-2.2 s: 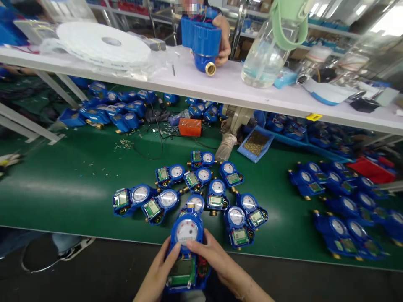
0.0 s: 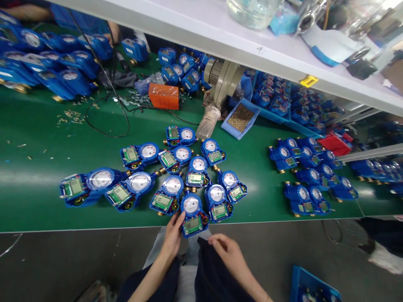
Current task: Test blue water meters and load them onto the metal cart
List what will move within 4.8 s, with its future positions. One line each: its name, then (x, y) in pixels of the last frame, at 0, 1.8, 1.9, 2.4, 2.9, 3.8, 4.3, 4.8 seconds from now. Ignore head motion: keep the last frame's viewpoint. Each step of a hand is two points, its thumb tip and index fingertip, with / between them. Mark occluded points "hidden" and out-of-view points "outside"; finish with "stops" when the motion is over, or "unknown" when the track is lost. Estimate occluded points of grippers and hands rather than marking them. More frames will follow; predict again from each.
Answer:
blue water meter: (193, 216) (188, 202) (188, 202) (188, 202) (188, 202) (188, 202) hidden hidden
blue water meter: (300, 200) (300, 200) (300, 200) (301, 202) (276, 202) (255, 172) (244, 155) (244, 155)
blue water meter: (317, 200) (317, 200) (317, 200) (323, 204) (299, 203) (261, 154) stops
blue water meter: (313, 178) (313, 178) (313, 178) (313, 178) (313, 178) (313, 178) (313, 178) (311, 191)
right hand: (214, 236)/(210, 235) (313, 219)/(309, 212) (350, 216)/(343, 210) (340, 200)/(325, 198) (310, 198)/(299, 194) (276, 153)/(267, 153) (354, 185)/(344, 185) (328, 177)/(329, 174)

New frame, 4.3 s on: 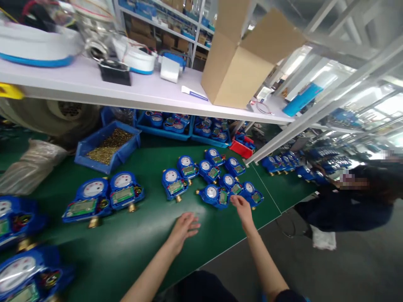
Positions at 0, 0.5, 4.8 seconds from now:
blue water meter: (215, 196) (211, 211) hidden
left hand: (194, 211)/(193, 213) (210, 209)/(203, 208) unknown
right hand: (232, 195)/(229, 196) (226, 187)/(229, 182) unknown

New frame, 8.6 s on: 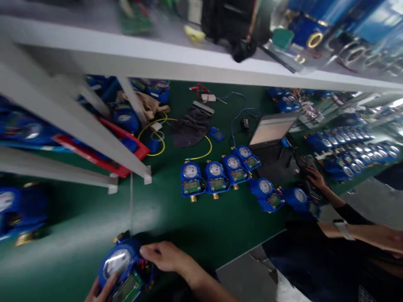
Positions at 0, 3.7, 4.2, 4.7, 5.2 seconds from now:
blue water meter: (123, 273) outside stops

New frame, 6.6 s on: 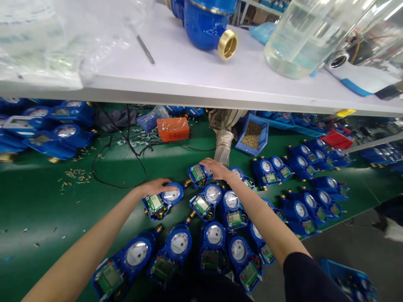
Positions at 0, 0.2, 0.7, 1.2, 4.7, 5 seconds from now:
left hand: (175, 188)/(174, 185) (175, 188)/(174, 186) (139, 211)/(136, 201) (141, 246)/(148, 233) unknown
right hand: (213, 175)/(199, 164) (213, 177)/(199, 164) (219, 181)/(210, 164) (251, 218)/(245, 206) outside outside

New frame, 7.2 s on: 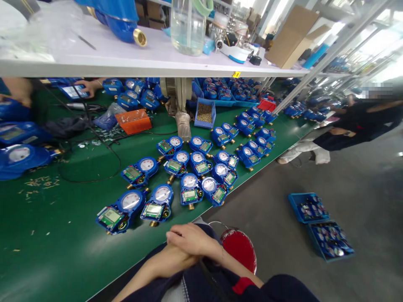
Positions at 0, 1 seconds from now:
left hand: (196, 255)/(207, 250) (194, 218)/(197, 222)
right hand: (170, 234)/(170, 242) (224, 195)/(220, 197)

